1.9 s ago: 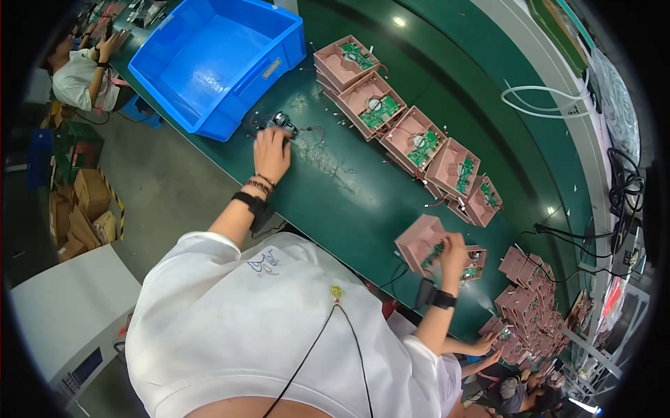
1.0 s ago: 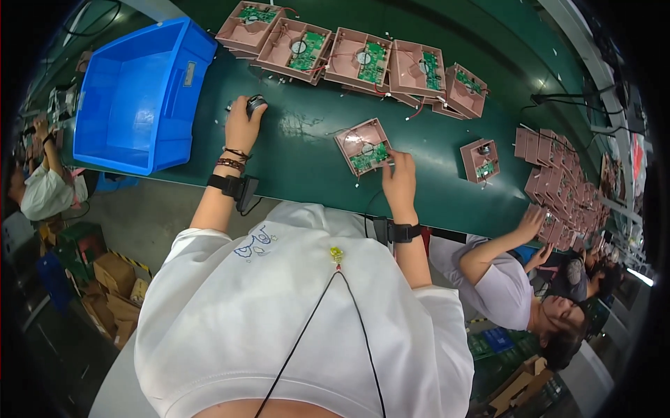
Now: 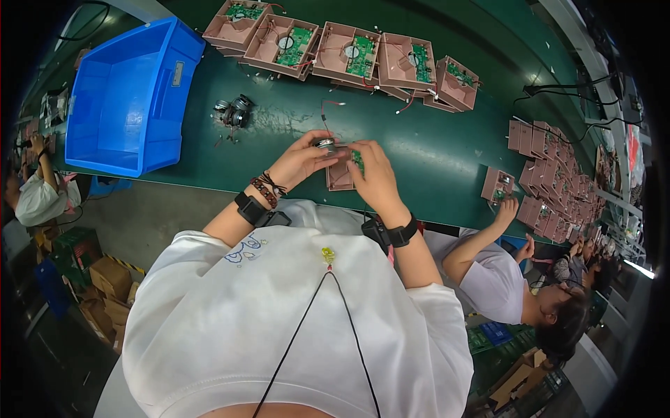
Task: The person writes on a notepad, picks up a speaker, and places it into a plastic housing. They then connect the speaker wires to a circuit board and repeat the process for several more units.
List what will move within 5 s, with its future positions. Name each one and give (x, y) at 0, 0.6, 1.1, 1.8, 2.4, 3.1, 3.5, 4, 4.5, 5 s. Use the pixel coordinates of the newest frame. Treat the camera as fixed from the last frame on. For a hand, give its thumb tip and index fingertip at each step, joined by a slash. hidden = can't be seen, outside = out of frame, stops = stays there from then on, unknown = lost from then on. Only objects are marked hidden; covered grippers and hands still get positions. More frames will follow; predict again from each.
round black speaker with wires: (327, 145) (347, 165) (357, 159) (343, 156) (342, 156) (337, 153) (335, 153) (337, 154) (334, 150) hidden
left hand: (323, 144)/(334, 133) (338, 155)/(342, 145) (339, 177)/(326, 149) (339, 174)/(331, 143) (336, 178)/(329, 145) (338, 157)/(329, 145) (336, 158)/(329, 147) unknown
right hand: (345, 175)/(347, 151) (341, 179)/(351, 152) (353, 172)/(361, 153) (344, 164)/(348, 147) (343, 166)/(345, 148) (342, 163)/(344, 151) (343, 165)/(344, 150) (344, 164)/(344, 148) (342, 161)/(344, 155) (377, 155)/(381, 145)

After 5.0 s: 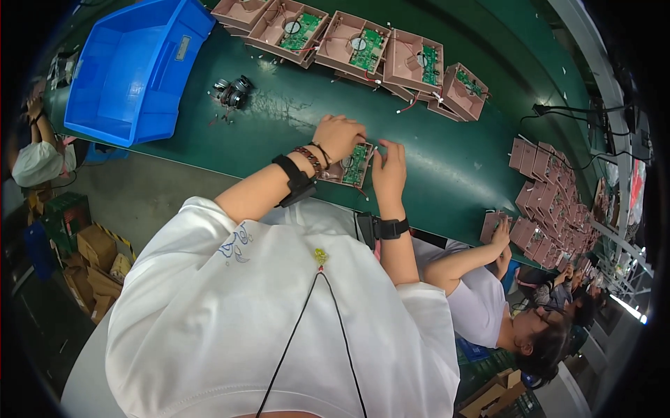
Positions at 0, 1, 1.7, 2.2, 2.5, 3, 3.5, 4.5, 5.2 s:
left hand: (359, 140)/(357, 134) (347, 152)/(344, 149) (348, 154)/(347, 148) (349, 151)/(348, 143) (350, 151)/(349, 143) (349, 132)/(344, 121) (316, 140)/(314, 132) (327, 154)/(323, 143) (346, 146)/(342, 142)
right hand: (372, 150)/(377, 141) (355, 154)/(358, 153) (355, 156)/(357, 153) (357, 148)/(357, 144) (357, 150)/(357, 146) (360, 145)/(362, 142) (357, 149)/(360, 147) (355, 150)/(362, 151) (358, 149)/(362, 140)

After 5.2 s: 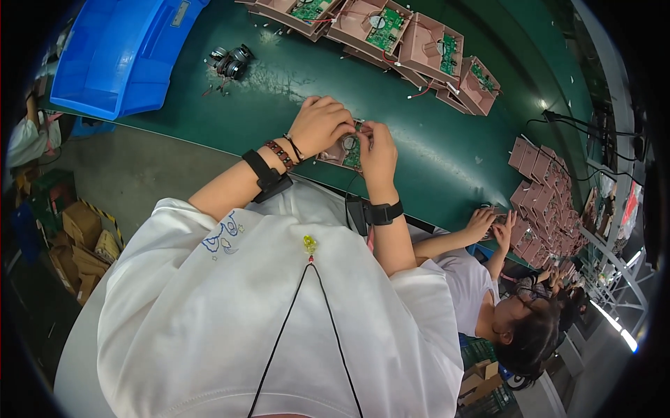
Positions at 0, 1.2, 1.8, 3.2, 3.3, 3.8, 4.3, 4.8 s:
pink plastic housing with circuit board: hidden hidden hidden (434, 14) (434, 14) (434, 14) (434, 14) (483, 41)
left hand: (350, 129)/(345, 125) (324, 131)/(323, 123) (327, 137)/(326, 126) (325, 135)/(326, 124) (329, 135)/(330, 121) (351, 142)/(347, 136) (340, 141)/(337, 139) (344, 140)/(338, 139)
right hand: (362, 133)/(367, 125) (360, 133)/(366, 132) (359, 136)/(365, 136) (360, 135)/(363, 132) (358, 136)/(364, 133) (371, 138)/(379, 131) (479, 67)/(482, 68) (489, 50)/(492, 54)

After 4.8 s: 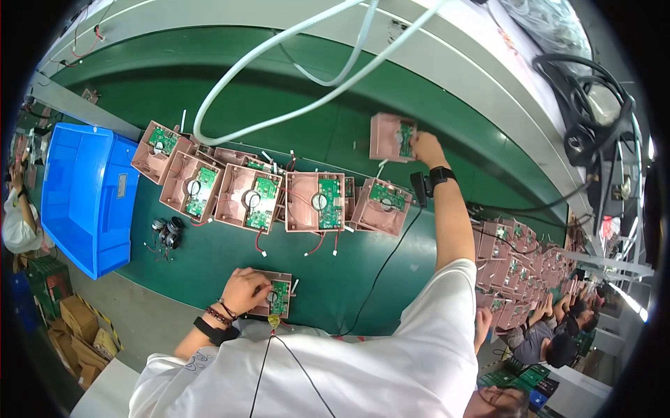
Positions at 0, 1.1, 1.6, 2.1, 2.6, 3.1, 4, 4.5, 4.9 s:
pink plastic housing with circuit board: (393, 138) (379, 200) stops
left hand: (269, 290)/(265, 289) (257, 275)/(254, 273) (255, 280)/(252, 278) (257, 279)/(251, 277) (262, 282)/(255, 278) (264, 277)/(258, 265) (256, 282)/(252, 272) (259, 289)/(255, 272) (258, 293)/(255, 272)
right hand: (407, 138)/(413, 139) (276, 286)/(281, 280) (263, 285)/(266, 282) (262, 285)/(266, 282) (264, 282)/(265, 278) (284, 282)/(285, 280) stops

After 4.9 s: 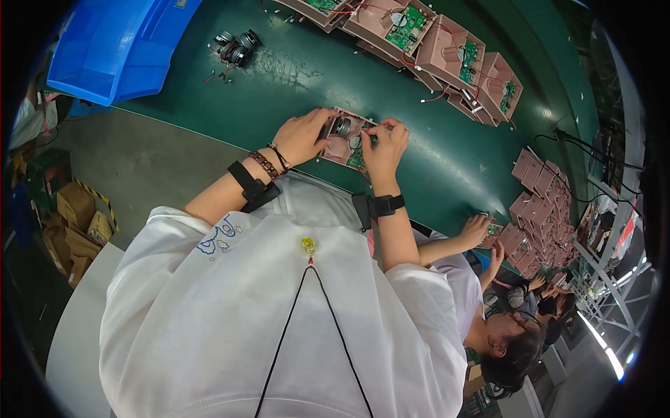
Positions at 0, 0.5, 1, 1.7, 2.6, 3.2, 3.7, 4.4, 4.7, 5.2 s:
pink plastic housing with circuit board: (348, 140) (348, 141) (350, 141) (350, 142) (434, 154) (489, 175) stops
round black speaker with wires: (342, 126) (342, 126) (344, 126) hidden (437, 145) (495, 167) stops
pink plastic housing with circuit board: hidden hidden hidden hidden outside outside outside (327, 117) (318, 107) (319, 114)
left hand: (326, 143)/(332, 117) (325, 145)/(333, 116) (335, 125)/(340, 104) (349, 123)/(350, 121) (328, 115)/(334, 102) outside outside (312, 133)/(350, 108) (206, 35)/(215, 13) (232, 64)/(248, 50)
right hand: (364, 133)/(370, 132) (362, 133)/(373, 128) (365, 123)/(377, 116) (362, 132)/(367, 132) (453, 167)/(455, 166) (402, 133)/(409, 128) (401, 132)/(406, 127) (356, 118)/(365, 109) (346, 125)/(355, 112) (349, 126)/(354, 120)

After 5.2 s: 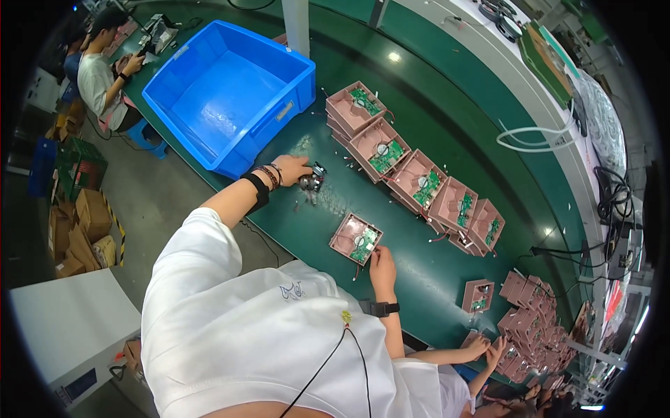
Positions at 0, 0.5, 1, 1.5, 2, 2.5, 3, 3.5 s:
round black speaker with wires: (310, 170) (294, 170) (356, 246) (361, 249) (350, 249) (352, 251) (351, 245) (346, 246)
left hand: (296, 181)/(310, 173) (308, 175)/(308, 162) (352, 235)/(355, 236) (351, 229)/(355, 236) (349, 249)/(357, 237) (349, 223)/(358, 231) (352, 224)/(347, 235) (347, 225)/(346, 234)
right hand: (373, 252)/(377, 249) (384, 251)/(390, 247) (346, 254)/(363, 237) (357, 251)/(372, 239) (348, 259)/(360, 240) (341, 260)/(356, 244) (347, 255)/(359, 239) (342, 256)/(349, 237)

